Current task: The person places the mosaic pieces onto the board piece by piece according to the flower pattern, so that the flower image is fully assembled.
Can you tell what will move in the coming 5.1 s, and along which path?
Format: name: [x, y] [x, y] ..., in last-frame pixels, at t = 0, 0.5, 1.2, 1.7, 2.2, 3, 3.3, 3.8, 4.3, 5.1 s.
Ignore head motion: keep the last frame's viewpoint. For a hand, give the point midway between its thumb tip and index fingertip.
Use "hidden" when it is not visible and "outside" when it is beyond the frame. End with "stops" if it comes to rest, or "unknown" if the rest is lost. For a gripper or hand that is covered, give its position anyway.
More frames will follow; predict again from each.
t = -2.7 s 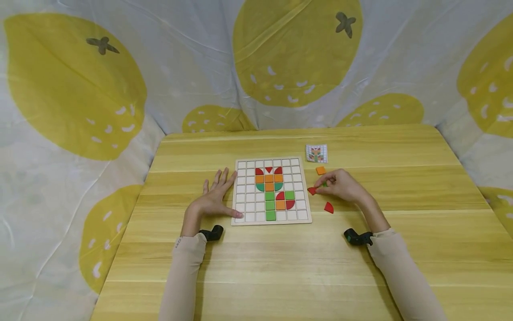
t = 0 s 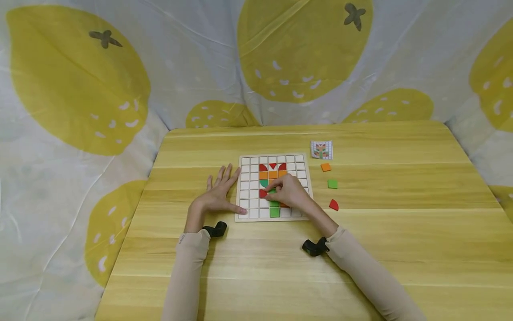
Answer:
green square mosaic piece: [333, 184] [333, 184] [333, 184] [331, 182] [326, 179] [263, 192] [256, 194] stops
right hand: [261, 196] [297, 178] [324, 177] [330, 184] [323, 180] [259, 194] [252, 195] [250, 194] [255, 191] [317, 171]

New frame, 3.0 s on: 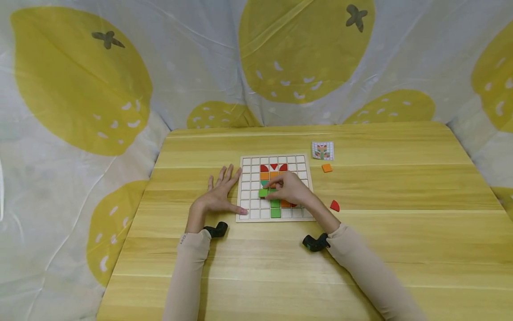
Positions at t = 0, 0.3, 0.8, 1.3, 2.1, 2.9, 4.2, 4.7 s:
orange square mosaic piece: [327, 168] [327, 168] [327, 168] [327, 168] [327, 168] [324, 171] [265, 202] [264, 203]
right hand: [260, 194] [253, 196] [251, 195] [256, 192] [318, 172] [322, 173] [261, 205] [259, 204]

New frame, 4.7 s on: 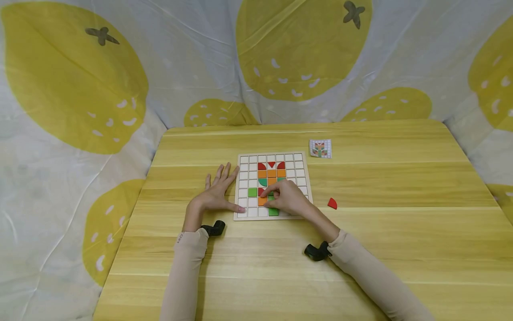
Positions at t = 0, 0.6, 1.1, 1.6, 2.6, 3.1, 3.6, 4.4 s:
red quarter-circle mosaic piece: [332, 203] [332, 203] [332, 203] [332, 203] [323, 198] [324, 195] stops
right hand: [257, 203] [277, 192] [319, 190] [330, 200] [319, 199] [319, 197] [320, 196] [323, 195]

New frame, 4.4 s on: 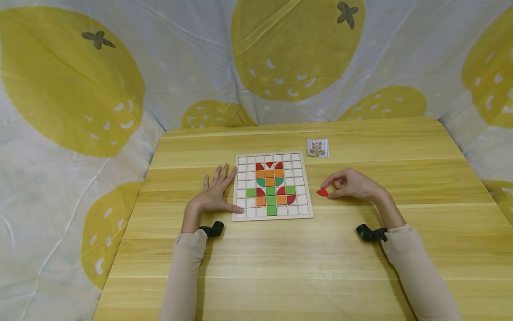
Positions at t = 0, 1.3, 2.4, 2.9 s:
red quarter-circle mosaic piece: [322, 193] [253, 202] stops
right hand: [321, 194] [249, 204] [247, 204] [261, 194]

